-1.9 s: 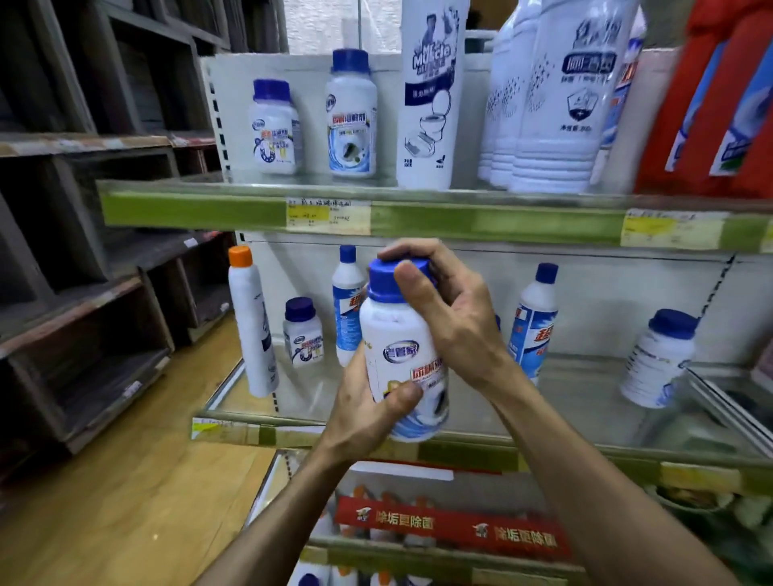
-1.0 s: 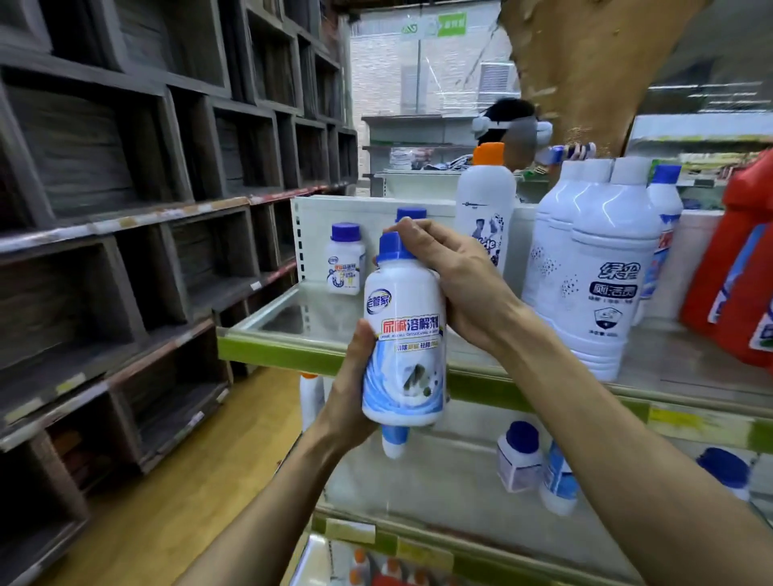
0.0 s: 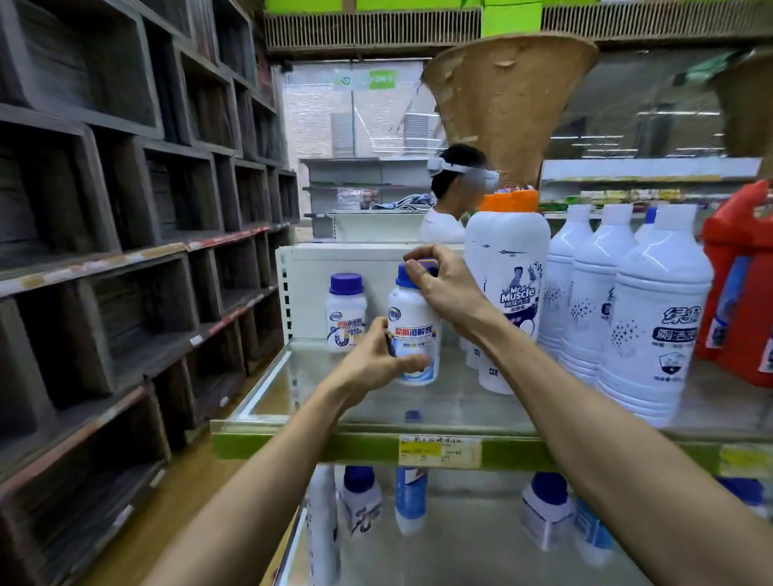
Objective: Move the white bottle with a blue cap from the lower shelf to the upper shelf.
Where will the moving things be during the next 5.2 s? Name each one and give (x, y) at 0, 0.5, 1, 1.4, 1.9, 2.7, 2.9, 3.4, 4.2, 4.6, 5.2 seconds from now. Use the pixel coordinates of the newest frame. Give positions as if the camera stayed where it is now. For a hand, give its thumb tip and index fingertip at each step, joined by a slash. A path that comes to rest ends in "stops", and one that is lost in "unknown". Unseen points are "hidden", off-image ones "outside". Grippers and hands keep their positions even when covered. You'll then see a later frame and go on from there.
slim blue-labelled cleaner bottle: (411, 493) (411, 493) (411, 493) (411, 493) (411, 493) outside outside (496, 581) (460, 339) (592, 348) outside
left hand: (429, 362)/(407, 333) (440, 361)/(418, 327) (373, 409)/(388, 404) (397, 500)/(409, 523) (411, 525)/(406, 515) outside outside outside (455, 376)/(477, 384) (597, 391)/(615, 409) outside
right hand: (407, 261)/(406, 259) (421, 266)/(416, 254) (498, 353)/(478, 346) (468, 493)/(465, 505) (416, 463)/(436, 428) (448, 502)/(449, 497) (455, 521)/(451, 528) (491, 406)/(448, 426) (448, 183)/(449, 223) (598, 169)/(569, 219) outside

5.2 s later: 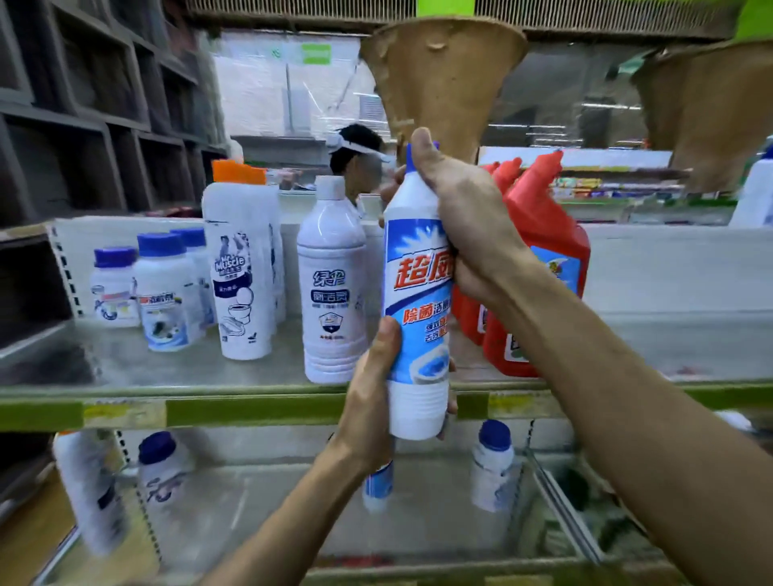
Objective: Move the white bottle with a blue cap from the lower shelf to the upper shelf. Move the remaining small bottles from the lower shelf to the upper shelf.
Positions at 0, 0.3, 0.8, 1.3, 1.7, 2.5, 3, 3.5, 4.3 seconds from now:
slim blue-labelled cleaner bottle: (418, 294) (447, 271) (433, 250) (414, 264) (409, 265) (411, 259) stops
slim blue-labelled cleaner bottle: (378, 486) (378, 486) (378, 486) (378, 486) (378, 486) (378, 486) (378, 486) (378, 486) (401, 469)
left hand: (410, 324)/(454, 349) (449, 293)/(484, 320) (467, 290)/(443, 275) (429, 299)/(411, 283) (425, 298)/(403, 284) (427, 323)/(420, 294) (380, 407)/(399, 418) (353, 467)/(366, 469) (378, 488)/(388, 482)
right hand: (410, 139)/(396, 181) (450, 121)/(432, 155) (429, 115)/(417, 160) (417, 178)/(410, 203) (406, 180)/(400, 203) (447, 216)/(432, 223) (471, 363)/(451, 380) (404, 432)/(403, 428) (417, 405)/(410, 423)

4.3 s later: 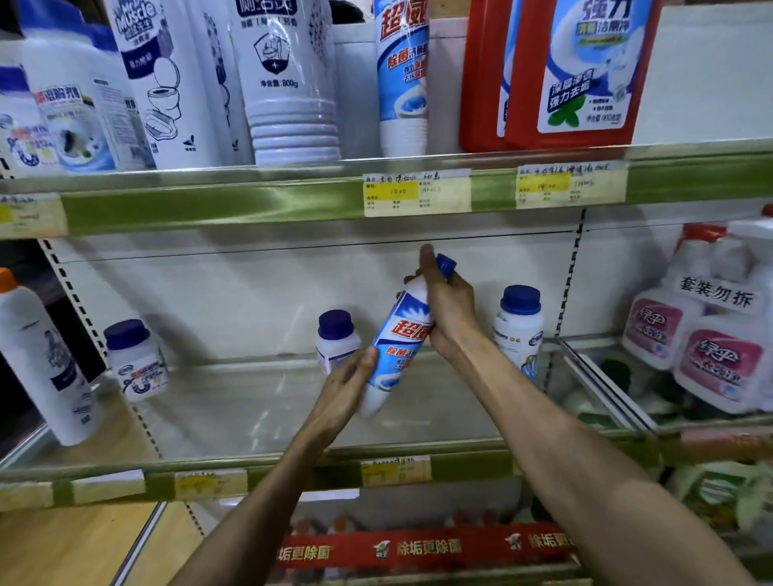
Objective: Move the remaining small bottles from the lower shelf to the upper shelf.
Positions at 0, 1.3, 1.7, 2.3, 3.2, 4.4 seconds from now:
slim blue-labelled cleaner bottle: (405, 335) outside outside outside (405, 9) (406, 33)
left hand: (375, 349)/(390, 352) outside outside (453, 81)/(408, 72) (461, 76)/(396, 37) (501, 193)/(516, 188)
right hand: (420, 251)/(413, 278) outside outside outside outside (738, 23)/(676, 114)

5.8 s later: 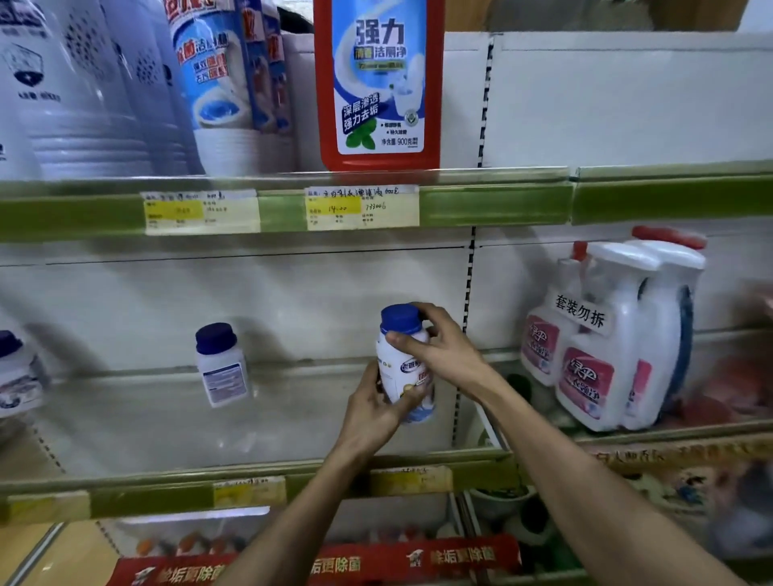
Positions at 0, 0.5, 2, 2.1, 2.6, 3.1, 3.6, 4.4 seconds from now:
wide white bottle with blue cap: (405, 362) (384, 400) outside outside outside outside outside outside
left hand: (423, 387)/(402, 359) (374, 411)/(391, 404) unknown
right hand: (389, 332)/(401, 308) (372, 322)/(364, 330) unknown

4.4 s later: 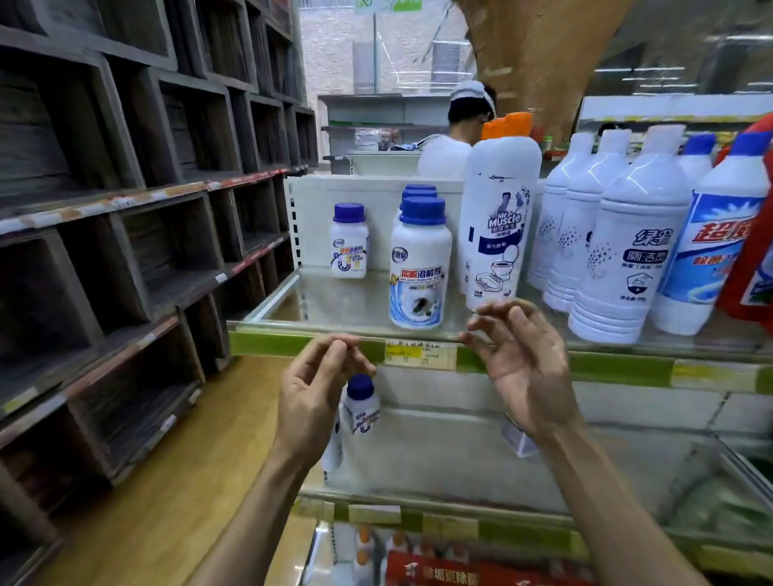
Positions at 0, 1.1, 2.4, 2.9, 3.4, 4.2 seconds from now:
small square white bottle with purple cap: (519, 439) (523, 423) (435, 418) (411, 300) (380, 284) (333, 249)
left hand: (341, 345)/(358, 344) (454, 463)/(462, 466) (411, 438)/(472, 425) (400, 333)/(405, 317) (333, 294)/(423, 304) (348, 279)/(345, 263)
right hand: (504, 310)/(491, 308) (508, 420)/(535, 395) (441, 358)/(419, 333) (391, 229)/(404, 216) (373, 182)/(353, 198) (310, 173)/(323, 179)

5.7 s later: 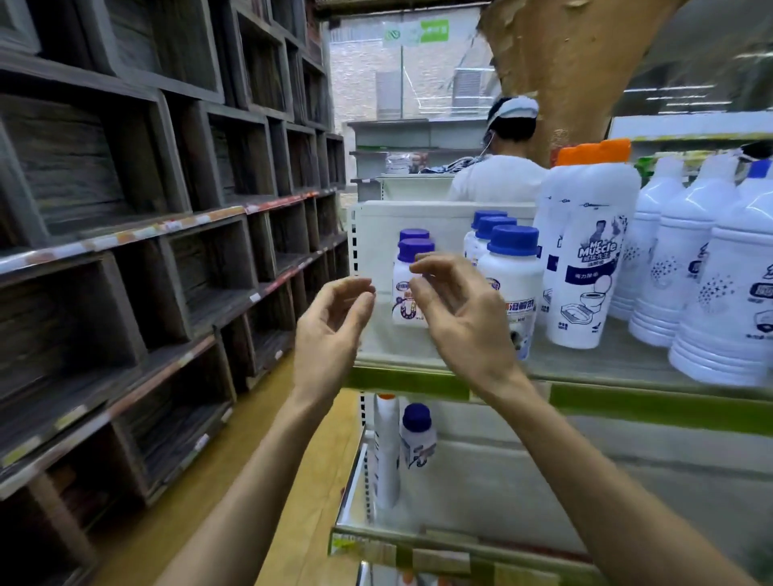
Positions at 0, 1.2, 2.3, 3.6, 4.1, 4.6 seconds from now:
tall white bottle with orange cap: (386, 449) (388, 468) (485, 283) (689, 244) (632, 260) (623, 259)
left hand: (371, 300)/(370, 286) (340, 488)/(355, 485) (503, 390)/(467, 346) (713, 324)/(673, 298) (642, 306)/(625, 291) (636, 308)/(594, 289)
right hand: (415, 282)/(414, 267) (376, 436)/(388, 418) (452, 211)/(456, 177) (716, 55)/(703, 125) (651, 122)/(649, 169) (645, 127)/(637, 163)

